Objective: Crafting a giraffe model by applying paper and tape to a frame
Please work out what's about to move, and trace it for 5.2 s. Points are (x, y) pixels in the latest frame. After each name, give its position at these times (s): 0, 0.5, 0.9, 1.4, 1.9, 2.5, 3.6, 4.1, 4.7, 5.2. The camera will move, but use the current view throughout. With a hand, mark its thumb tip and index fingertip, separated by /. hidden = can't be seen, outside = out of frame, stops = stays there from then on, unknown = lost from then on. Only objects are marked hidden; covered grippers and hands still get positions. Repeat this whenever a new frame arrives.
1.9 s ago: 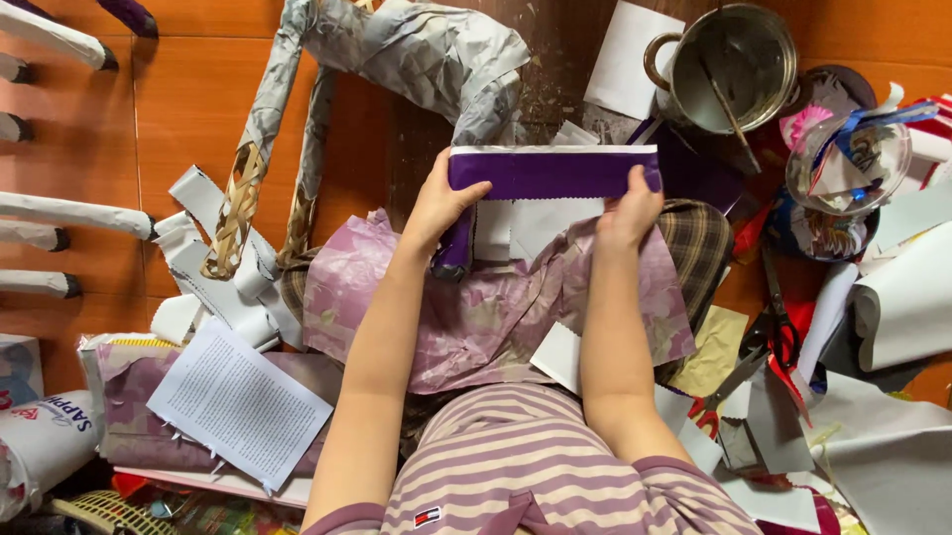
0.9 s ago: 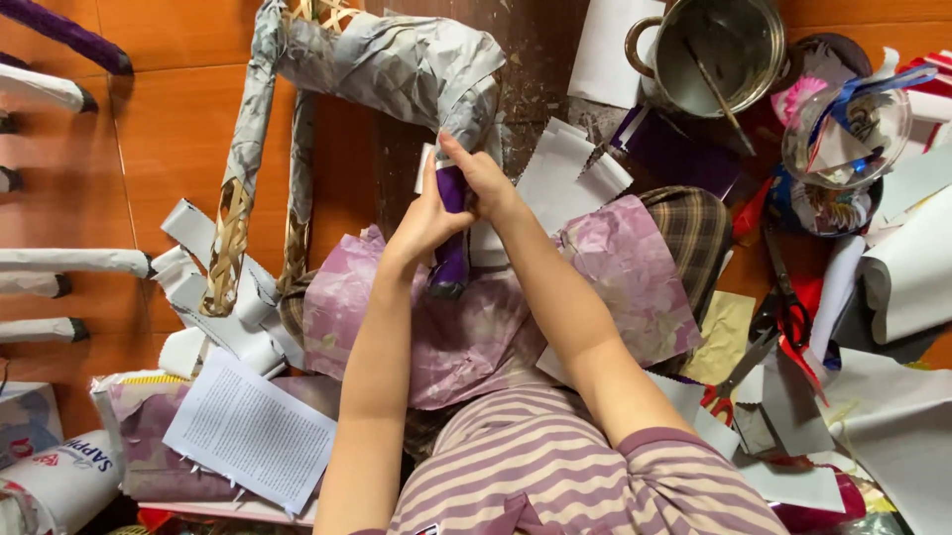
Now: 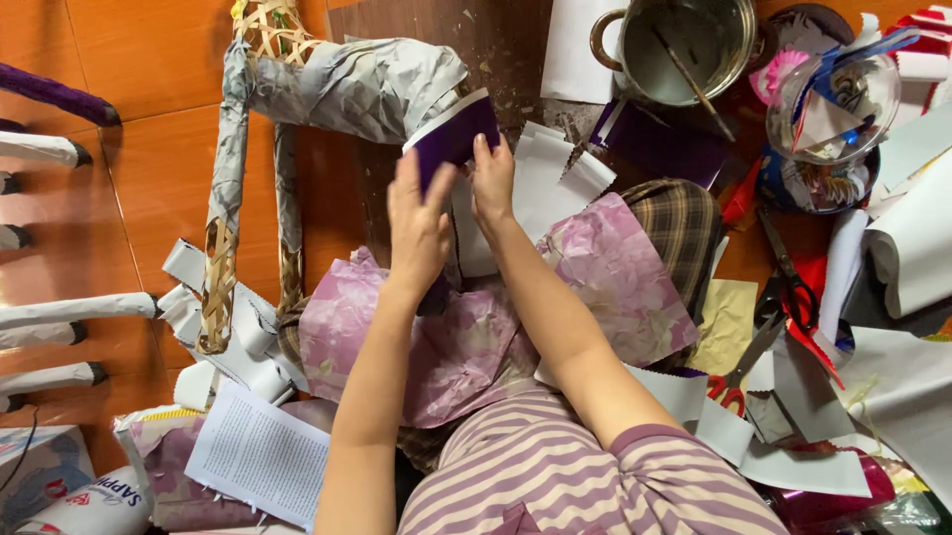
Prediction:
paper-covered bamboo giraffe model: (350, 86) (352, 89) (353, 88) (353, 109) (378, 27) (473, 40) (389, 170) stops
short purple paper strip: (454, 137) (435, 161) (432, 162) (437, 156) (472, 22) (577, 54) (567, 66) stops
black paper piece: hidden hidden hidden hidden hidden hidden (700, 253) (545, 290) (538, 321) (541, 322)
left hand: (439, 211)/(461, 167) (449, 236)/(407, 184) (447, 235)/(406, 180) (209, 313)/(160, 310) (251, 201)/(244, 185) (382, 281)/(362, 257) (438, 333)/(431, 325) (532, 327)/(543, 318) (526, 334)/(546, 318) (530, 329)/(533, 314)
right hand: (478, 138)/(473, 127) (472, 124)/(486, 80) (439, 127)/(479, 74) (463, 208)/(474, 172) (492, 127)/(514, 91) (622, 224)/(648, 186) (680, 306)/(689, 302) (543, 353)/(547, 341) (538, 344)/(550, 308) (533, 352)/(543, 310)

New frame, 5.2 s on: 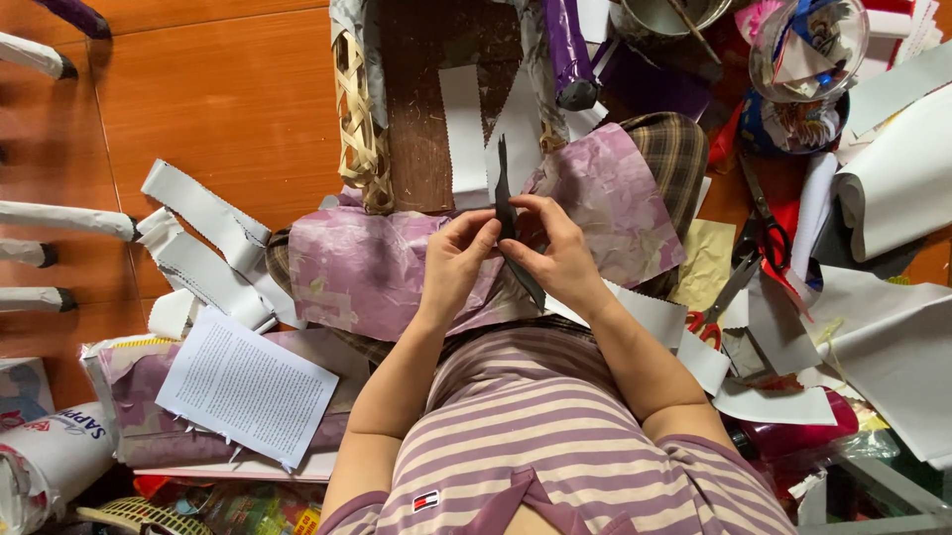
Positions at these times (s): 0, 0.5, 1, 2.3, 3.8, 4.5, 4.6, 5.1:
paper-covered bamboo giraffe model: (357, 67) (357, 67) (357, 67) (357, 67) (357, 67) (359, 35) (363, 35) (364, 51)
black paper piece: (507, 217) (507, 221) (506, 223) (467, 202) (337, 169) (373, 150) (376, 149) (392, 163)
left hand: (495, 225)/(500, 213) (491, 221)/(502, 216) (489, 217)/(502, 218) (412, 227)/(424, 213) (320, 177)/(369, 173) (395, 135)/(370, 130) (401, 144)/(377, 135) (391, 136)/(358, 102)
right hand: (498, 245)/(509, 202) (497, 245)/(510, 203) (498, 245)/(509, 203) (728, 162)/(744, 135) (394, 192)/(390, 185) (395, 142)/(391, 130) (394, 140)/(390, 123) (391, 141)/(393, 131)

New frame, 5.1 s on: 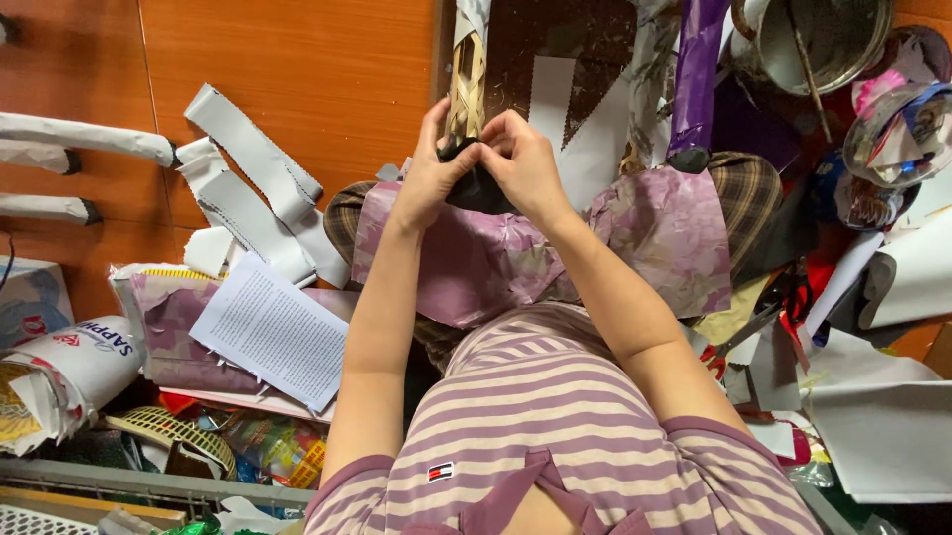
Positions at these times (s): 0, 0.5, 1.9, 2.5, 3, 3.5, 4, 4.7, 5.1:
paper-covered bamboo giraffe model: (470, 45) (475, 52) (478, 66) outside outside outside outside outside outside
black paper piece: (473, 175) (503, 181) (494, 176) (537, 202) (536, 211) (544, 208) (516, 192) (496, 180) (438, 169)
long purple paper strip with white back: hidden hidden hidden hidden hidden hidden (801, 257) (748, 219) (564, 165)
white paper strip with zigzag edge: (639, 351) (639, 351) (632, 309) (663, 296) (684, 281) (689, 270) (671, 241) stops
left hand: (481, 151)/(452, 99) (487, 153)/(478, 112) (490, 129)/(497, 138) (493, 144)/(490, 158) (476, 166)/(487, 154) (478, 157)/(481, 159) (462, 140)/(481, 133) (460, 118)/(491, 141) (372, 134)/(418, 131)
right hand: (479, 153)/(484, 144) (509, 246)/(506, 213) (647, 344)/(673, 316) (682, 293)/(681, 287) (700, 257)/(696, 265) (708, 265)/(711, 257) (821, 12)/outside (639, 144)/(628, 84) (479, 149)/(453, 121)

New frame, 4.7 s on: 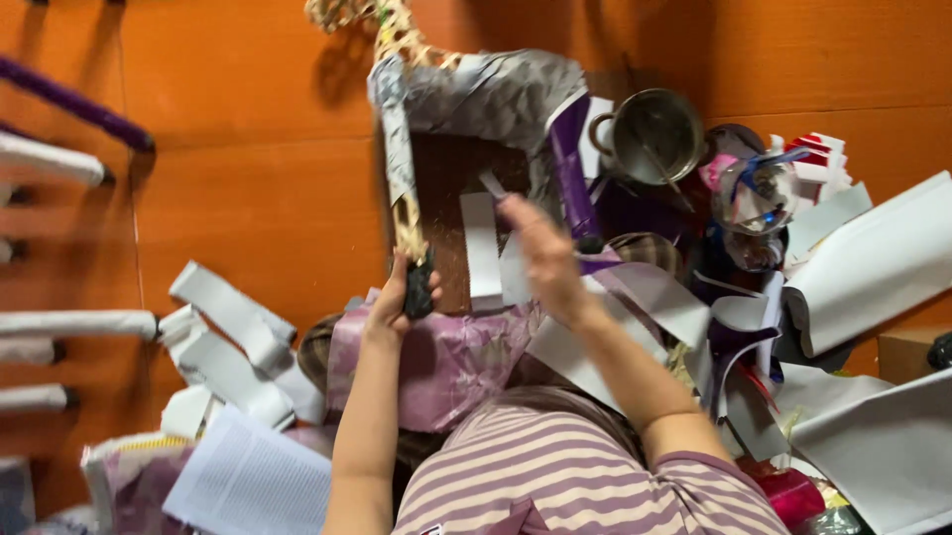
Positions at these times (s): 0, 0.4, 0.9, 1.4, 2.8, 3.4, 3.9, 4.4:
paper-covered bamboo giraffe model: (469, 97) (438, 113) (445, 126) (445, 126) (445, 126) (381, 182) (382, 175) (387, 174)
black paper piece: (418, 288) (369, 290) (369, 290) (369, 290) (369, 290) hidden hidden hidden
long purple paper strip with white back: (625, 275) (479, 267) (522, 248) (536, 241) (454, 264) (458, 270) (468, 268) (484, 276)
left hand: (394, 250)/(424, 262) (322, 278)/(361, 268) (370, 278)/(375, 280) (372, 287)/(375, 287) (377, 280)/(378, 287) (428, 284)/(412, 260) (427, 281)/(410, 267) (392, 262)/(410, 257)
right hand: (525, 239)/(503, 202) (410, 270)/(384, 254) (447, 312)/(456, 338) (436, 248)/(418, 208) (437, 280)/(444, 277) (439, 284)/(444, 282) (482, 290)/(468, 292) (382, 260)/(419, 235)

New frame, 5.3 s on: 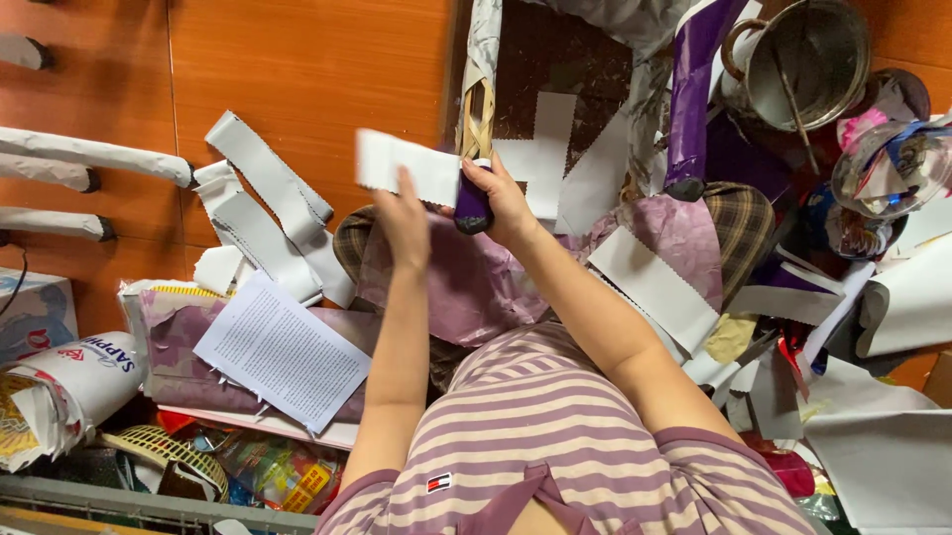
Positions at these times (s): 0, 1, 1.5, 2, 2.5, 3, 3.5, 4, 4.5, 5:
paper-covered bamboo giraffe model: (588, 15) (576, 9) (574, 14) (579, 4) outside outside outside outside outside outside
black paper piece: (472, 224) (471, 227) (471, 228) (471, 230) (464, 236) (459, 241) (473, 252) (461, 260) (451, 266) (454, 269)
long purple paper strip with white back: (424, 171) (535, 157) (529, 152) (396, 105) (575, 118) (518, 131) (455, 155) (538, 107) (501, 120) (445, 129)
left hand: (411, 177)/(403, 166) (496, 178)/(464, 146) (469, 166)/(458, 142) (375, 85)/(302, 52) (510, 137)/(518, 80) (483, 164)/(450, 134) (488, 157)/(399, 99) (573, 145)/(560, 85) (483, 150)/(452, 114) (498, 164)/(436, 93)
right hand: (466, 160)/(477, 137) (500, 182)/(499, 203) (463, 137)/(462, 133) (467, 148)/(463, 142) (492, 149)/(498, 156) (495, 152)/(480, 140) (476, 109)/(472, 148) (479, 147)/(502, 152) (510, 143)/(489, 157) (464, 75)/(449, 95)

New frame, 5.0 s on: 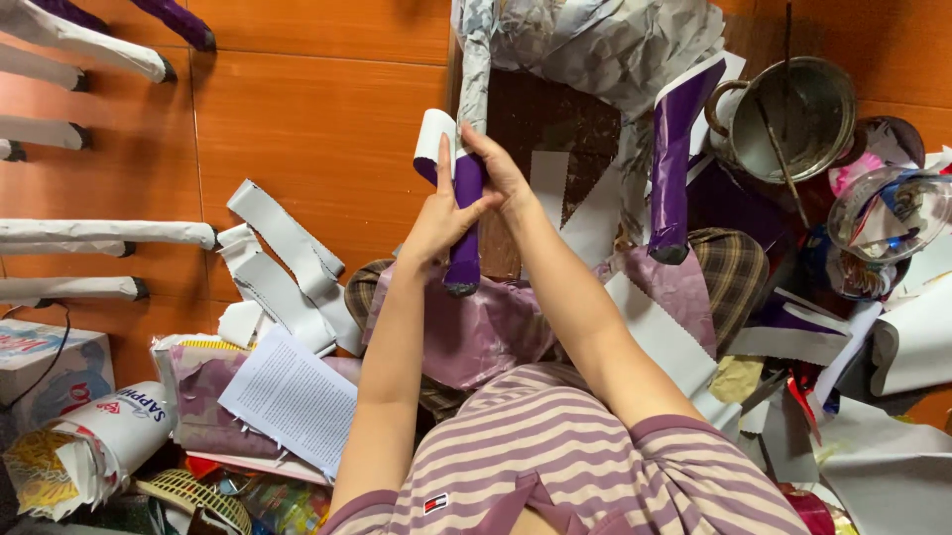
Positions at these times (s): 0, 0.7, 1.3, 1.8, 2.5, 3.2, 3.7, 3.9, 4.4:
paper-covered bamboo giraffe model: (573, 42) (572, 36) (576, 43) (583, 47) (581, 69) (578, 69) (581, 77) (580, 74) (574, 64)
black paper piece: (460, 287) (450, 285) (465, 293) (465, 301) (455, 302) (454, 304) (459, 311) (458, 311) (458, 300)
long purple paper strip with white back: (454, 166) (514, 117) (468, 174) (474, 179) (461, 236) (463, 181) (465, 187) (465, 190) (469, 170)
thin wooden glue brush: (782, 160) (782, 160) (782, 160) (782, 160) (793, 173) (552, 190) (503, 164) (559, 166) hidden
left hand: (501, 195)/(443, 135) (463, 122)/(440, 102) (515, 183)/(466, 107) (472, 116)/(421, 64) (475, 121)/(473, 84) (446, 120)/(447, 92) (465, 158)/(452, 94) (464, 161)/(452, 92) (461, 109)/(454, 72)
right hand: (470, 120)/(457, 137) (493, 129)/(500, 157) (461, 90)/(465, 94) (484, 82)/(457, 104) (783, 212)/(787, 188) (581, 228)/(571, 196) (554, 191)/(536, 171) (587, 188)/(572, 155) (751, 178)/(747, 167)

